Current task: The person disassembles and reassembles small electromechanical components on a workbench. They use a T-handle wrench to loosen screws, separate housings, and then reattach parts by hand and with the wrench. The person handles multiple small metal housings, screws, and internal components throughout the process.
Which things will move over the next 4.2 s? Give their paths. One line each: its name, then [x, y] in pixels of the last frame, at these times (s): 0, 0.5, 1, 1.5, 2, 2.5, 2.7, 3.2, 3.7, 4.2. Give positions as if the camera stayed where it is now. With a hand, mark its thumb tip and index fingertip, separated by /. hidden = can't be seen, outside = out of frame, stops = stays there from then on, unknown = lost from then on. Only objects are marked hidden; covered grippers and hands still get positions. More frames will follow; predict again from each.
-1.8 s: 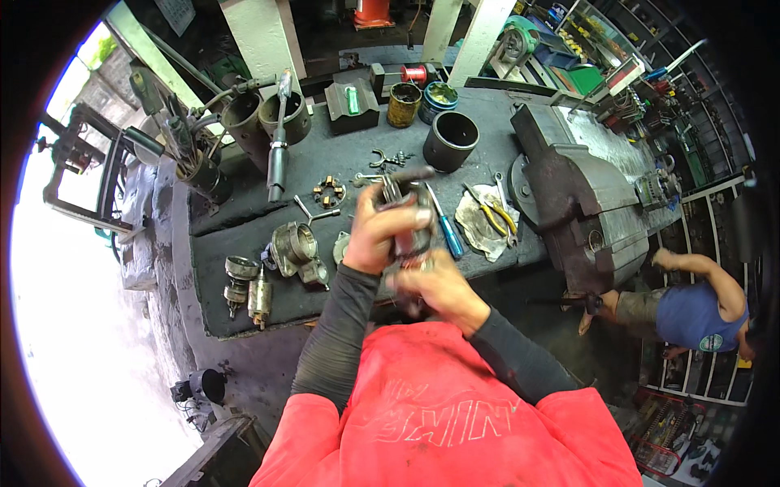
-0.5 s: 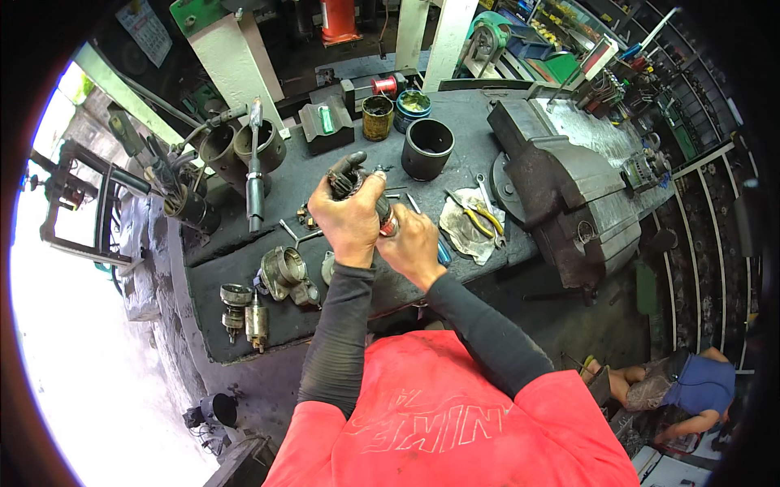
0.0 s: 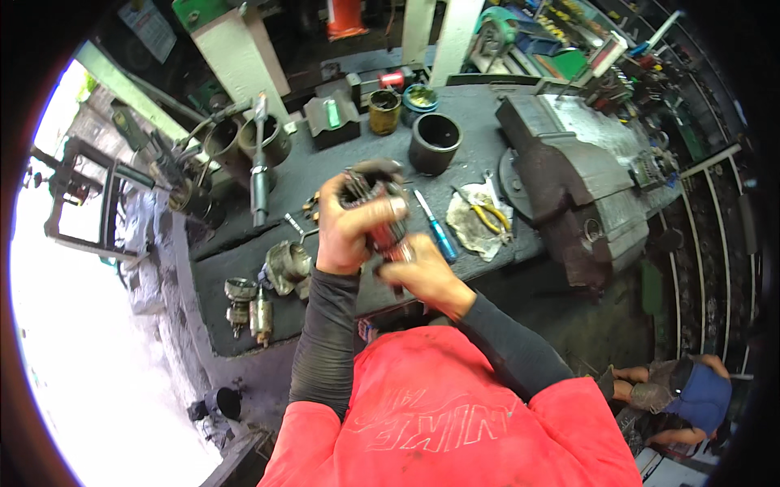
armature with copper commutator: [379, 225] [390, 220] [380, 183] [382, 202] [385, 201] [386, 218] [385, 220] [388, 200] [401, 208] [398, 190]
left hand: [392, 207]/[391, 172] [409, 216]/[403, 164] [398, 165]/[380, 151] [403, 191]/[387, 159] [383, 167]/[365, 149] [404, 208]/[402, 171] [404, 204]/[397, 178] [393, 173]/[379, 160] [421, 210]/[423, 169] [420, 179]/[399, 147]
right hand: [372, 264]/[382, 261] [384, 268]/[391, 256] [404, 218]/[415, 214] [384, 245]/[398, 234] [402, 229]/[421, 216] [379, 263]/[388, 255] [382, 251]/[387, 236] [405, 235]/[429, 219] [390, 255]/[396, 249] [407, 236]/[410, 221]

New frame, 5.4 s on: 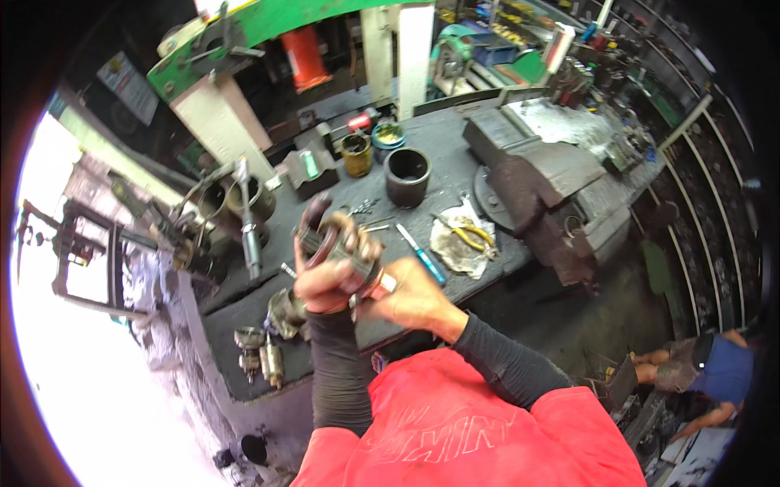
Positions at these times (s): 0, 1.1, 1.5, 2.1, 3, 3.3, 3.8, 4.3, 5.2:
armature with copper commutator: [351, 268] [347, 361] [324, 399] [297, 405] [301, 415] [288, 443] [245, 435] [229, 458] [193, 397]
round metal end cap: [333, 305] [333, 305] [333, 305] [345, 318] [291, 379] [280, 409] [241, 409] [221, 431] [193, 380]
left hand: [338, 270]/[319, 195] [330, 341]/[332, 337] [302, 383]/[305, 380] [284, 389]/[281, 373] [287, 397]/[274, 373] [270, 424]/[260, 408] [230, 420]/[230, 407] [209, 445]/[213, 435] [174, 383]/[186, 373]
right hand: [361, 305]/[372, 294] [446, 247]/[456, 237] [369, 325]/[360, 291] [363, 289]/[332, 307] [318, 399]/[282, 356] [317, 376]/[303, 353] [270, 382]/[272, 355] [262, 378]/[259, 346] [247, 341]/[268, 337]

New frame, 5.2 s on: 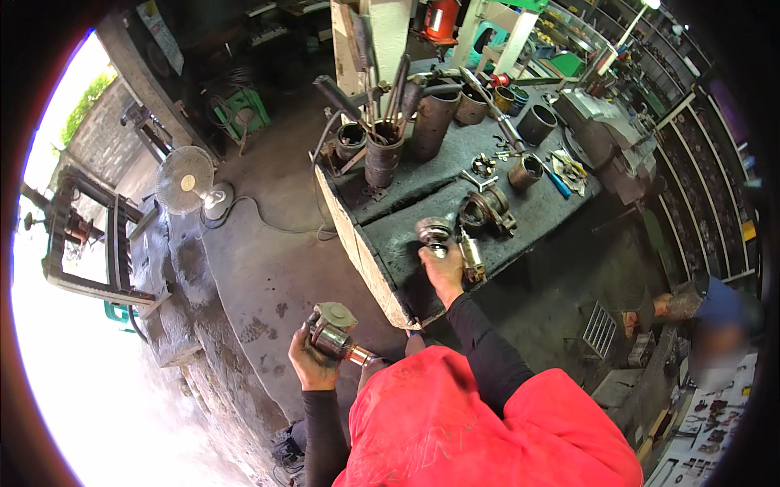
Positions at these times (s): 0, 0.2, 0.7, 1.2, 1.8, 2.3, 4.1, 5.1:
armature with copper commutator: [334, 342] [358, 322] [361, 315] [363, 309] [350, 327] [342, 343] [361, 390] [251, 425]
round metal end cap: [335, 317] [363, 297] [373, 278] [363, 280] [347, 294] [335, 309] [335, 376] [230, 412]
starter drive gear assembly: [435, 236] [391, 255] [349, 289] [343, 321] [327, 339] [321, 357] [352, 420] [243, 449]
cylindrical metal solenoid: [472, 257] [472, 257] [472, 257] [472, 257] [456, 250] [501, 257] hidden hidden
cast metal starter nose housing: [486, 211] [486, 211] [486, 211] [486, 211] [486, 211] [486, 211] [488, 217] [339, 261]
left hand: [300, 327]/[319, 310] [320, 299]/[347, 288] [308, 293]/[333, 276] [304, 313]/[327, 294] [292, 334]/[310, 310] [293, 355]/[304, 332] [335, 436]/[326, 409] [236, 460]/[230, 440]
right hand: [419, 250]/[435, 248] [385, 282]/[398, 266] [361, 328]/[367, 295] [388, 315]/[393, 281] [446, 261]/[464, 247] [501, 235]/[494, 229] [506, 229]/[489, 224] [329, 260]/[326, 243]

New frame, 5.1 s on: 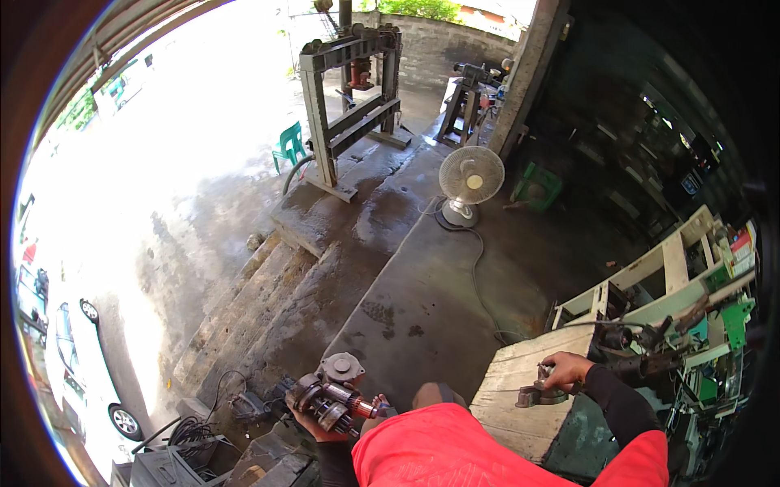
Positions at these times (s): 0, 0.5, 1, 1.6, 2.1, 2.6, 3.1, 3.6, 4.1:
armature with copper commutator: [345, 396] [270, 293] [265, 228] [318, 162] [388, 118] [412, 114] [421, 145] [422, 145] hidden
round metal end cap: [342, 368] [267, 271] [268, 214] [323, 154] [394, 114] [415, 111] [423, 143] stops
starter drive gear assembly: [319, 405] [254, 308] [251, 232] [306, 160] [378, 116] [404, 111] [414, 144] [418, 145] [419, 150]
cylindrical metal solenoid: hidden hidden hidden hidden [439, 143] [447, 113] [437, 136] [434, 143] [427, 148]
cast metal starter nose housing: [541, 390] [455, 304] [399, 249] [404, 213] [434, 149] [444, 118] [435, 139] [433, 143] [431, 145]
left hand: [287, 393]/[306, 378] [232, 298]/[247, 285] [241, 224]/[256, 220] [299, 151]/[309, 154] [370, 108]/[385, 111] [395, 105]/[405, 109] [404, 139]/[412, 143] [412, 141]/[418, 145] [414, 146]/[416, 150]
right hand: [545, 386]/[546, 370] [454, 298]/[457, 293] [397, 243]/[405, 240] [403, 207]/[412, 210] [434, 144]/[441, 146] [444, 114]/[448, 119] [435, 136]/[438, 138] [430, 144]/[434, 144] [423, 146]/[427, 150]

